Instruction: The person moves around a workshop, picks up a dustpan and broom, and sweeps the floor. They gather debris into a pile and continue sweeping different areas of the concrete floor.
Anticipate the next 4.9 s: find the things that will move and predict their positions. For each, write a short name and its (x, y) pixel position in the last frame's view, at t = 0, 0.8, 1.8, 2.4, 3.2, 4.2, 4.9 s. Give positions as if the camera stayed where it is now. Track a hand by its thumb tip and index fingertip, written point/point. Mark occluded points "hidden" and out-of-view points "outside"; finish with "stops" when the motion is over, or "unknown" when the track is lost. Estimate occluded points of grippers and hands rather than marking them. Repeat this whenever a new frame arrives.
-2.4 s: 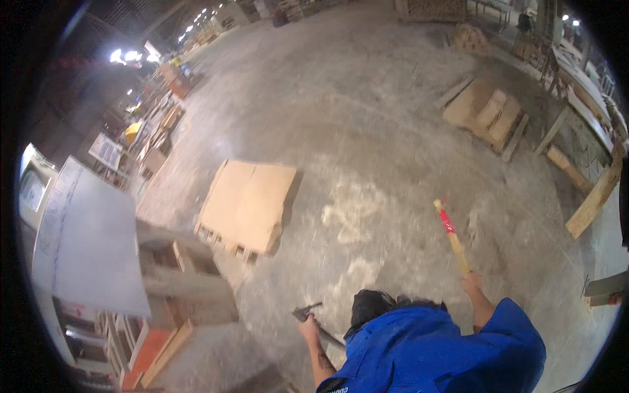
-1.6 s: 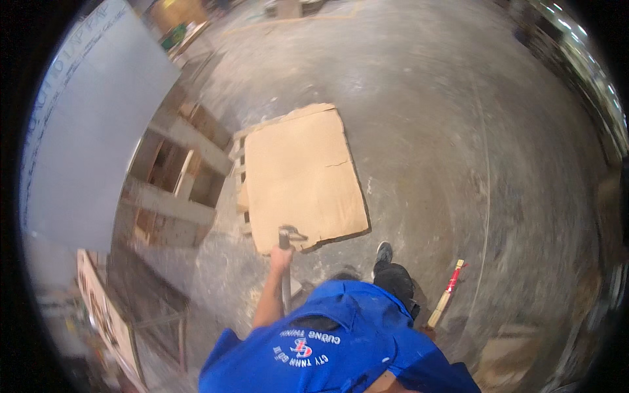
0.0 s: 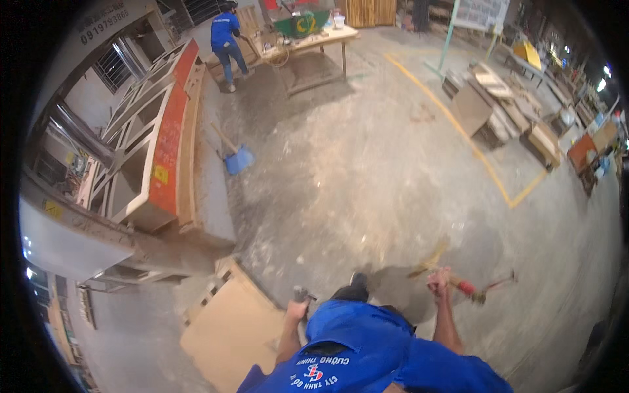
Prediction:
straw broom with red-taped handle: (447, 278) (380, 99) (414, 77) (408, 39) (399, 23) (356, 12) (345, 21)
long-handled metal dustpan: (301, 300) (325, 119) (346, 47) (372, 37) (371, 16) (365, 5) (368, 2)
left hand: (315, 294)/(314, 298) (331, 116)/(330, 121) (351, 47)/(348, 49) (376, 36)/(376, 40) (371, 15)/(371, 18) (365, 6)/(366, 8) (370, 2)/(369, 3)
right hand: (437, 271)/(442, 266) (380, 97)/(378, 101) (415, 79)/(416, 83) (410, 40)/(414, 44) (406, 26)/(408, 27) (368, 10)/(367, 11) (356, 18)/(356, 20)

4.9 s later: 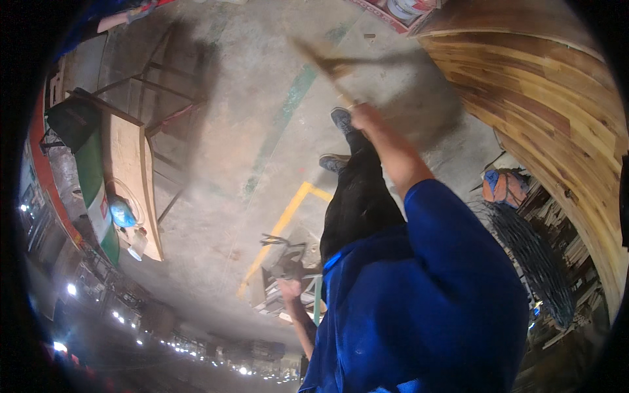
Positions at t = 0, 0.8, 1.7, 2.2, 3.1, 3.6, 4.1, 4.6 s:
straw broom with red-taped handle: (329, 77) (404, 81) (375, 171) (302, 224) (316, 238) (291, 251) (278, 224) (239, 190)
long-handled metal dustpan: (287, 259) (299, 259) (323, 278) (336, 254) (337, 246) (335, 250) (322, 239) (322, 239)
left hand: (302, 264)/(297, 254) (314, 260)/(309, 252) (332, 281)/(326, 278) (353, 264)/(352, 264) (357, 247)/(358, 243) (358, 248)/(359, 246) (351, 259)/(353, 259) (307, 234)/(311, 230)
right hand: (354, 116)/(354, 111) (408, 121)/(412, 107) (385, 194)/(388, 181) (312, 233)/(313, 228) (327, 245)/(327, 241) (324, 260)/(310, 245) (283, 220)/(283, 214) (283, 185)/(266, 179)

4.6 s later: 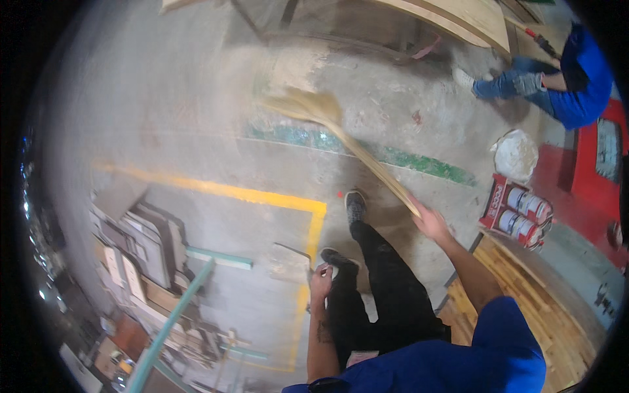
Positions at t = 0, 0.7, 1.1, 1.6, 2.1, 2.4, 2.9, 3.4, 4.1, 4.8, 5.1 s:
straw broom with red-taped handle: (354, 145) (380, 154) (212, 108) (324, 116) (266, 89) (217, 100) (269, 149) (181, 130) (215, 228) (189, 208) (182, 141)
left hand: (333, 265)/(327, 263) (288, 252)/(272, 234) (254, 239)/(247, 225) (254, 229)/(250, 217) (262, 239)/(256, 225) (262, 235)/(255, 222) (269, 239)/(261, 228) (270, 235)/(263, 225) (276, 238)/(274, 236) (258, 248)/(260, 245) (249, 240)/(252, 237)
right hand: (416, 218)/(412, 193) (358, 175)/(366, 172) (210, 134)/(220, 118) (303, 164)/(327, 146) (263, 116)/(276, 95) (220, 133)/(228, 115) (243, 176)/(249, 176) (180, 146)/(187, 132) (216, 210)/(221, 206) (191, 203)/(197, 193) (189, 130)/(198, 128)

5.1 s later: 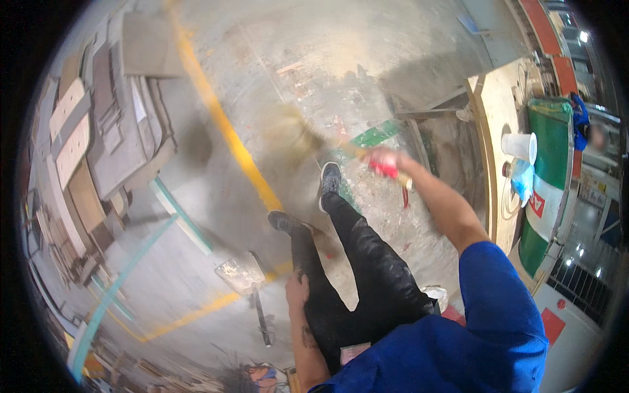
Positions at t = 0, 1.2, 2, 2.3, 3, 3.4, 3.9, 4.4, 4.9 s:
straw broom with red-taped handle: (334, 145) (420, 90) (424, 108) (419, 137) (420, 97) (422, 74) (425, 66) (417, 82) (411, 86)
left hand: (306, 274)/(300, 268) (340, 157)/(335, 155) (295, 122)/(289, 124) (305, 123)/(297, 124) (326, 120)/(318, 123) (322, 131)/(303, 123) (317, 128)/(300, 118) (320, 125)/(301, 117) (324, 127)/(304, 118)
right hand: (362, 160)/(361, 161) (415, 107)/(416, 106) (414, 126)/(414, 134) (405, 131)/(406, 136) (402, 103)/(411, 110) (403, 80)/(413, 89) (413, 64)/(420, 71) (396, 92)/(412, 93) (384, 86)/(401, 95)

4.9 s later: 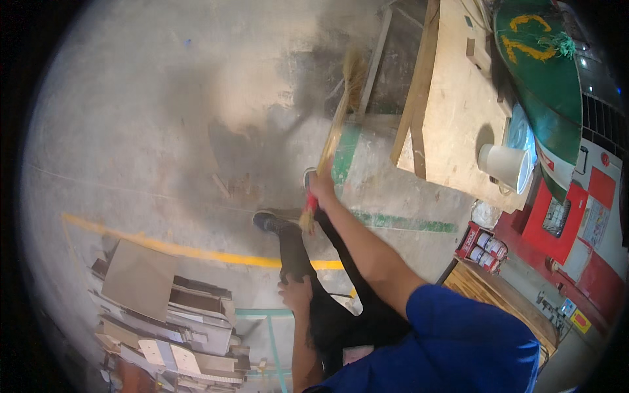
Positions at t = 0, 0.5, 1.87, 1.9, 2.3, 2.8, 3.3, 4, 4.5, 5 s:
straw broom with red-taped handle: (334, 133) (344, 132) (303, 114) (307, 120) (293, 147) (301, 135) (237, 148) (241, 291) (163, 203) (244, 220)
left hand: (307, 278)/(289, 276) (307, 276)/(289, 274) (309, 280)/(290, 279) (309, 280)/(290, 279) (311, 275)/(290, 274) (308, 275)/(286, 275) (306, 283)/(285, 280) (315, 281)/(304, 282) (310, 291)/(309, 291) (329, 308)/(331, 308)
right hand: (312, 174)/(334, 154) (346, 174)/(360, 155) (308, 158)/(313, 132) (310, 168)/(318, 140) (269, 195)/(278, 182) (291, 215)/(307, 183) (225, 183)/(229, 187) (270, 290)/(254, 272) (191, 213)/(182, 196) (283, 215)/(276, 200)

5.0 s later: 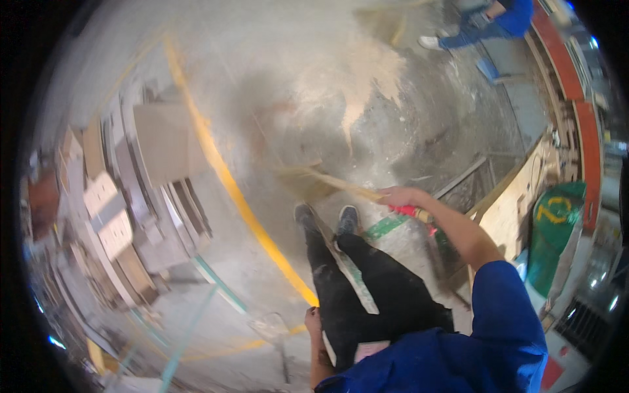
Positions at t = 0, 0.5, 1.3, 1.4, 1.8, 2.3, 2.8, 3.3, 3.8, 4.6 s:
straw broom with red-taped handle: (346, 187) (388, 140) (344, 121) (324, 118) (203, 164) (301, 76) (186, 88) (268, 39) (185, 58) (288, 62)
left hand: (321, 304)/(317, 308) (307, 236)/(303, 229) (239, 191)/(244, 189) (209, 192)/(215, 189) (204, 226)/(208, 226) (207, 199)/(207, 202) (171, 167)/(176, 173) (148, 147)/(154, 154) (147, 123)/(151, 129) (156, 43)/(164, 46)
right hand: (380, 205)/(375, 196) (396, 194)/(403, 167) (340, 157)/(348, 149) (319, 166)/(332, 151) (226, 182)/(229, 179) (308, 98)/(318, 94) (208, 97)/(210, 98) (263, 54)/(274, 56) (187, 64)/(192, 67) (251, 110)/(279, 106)

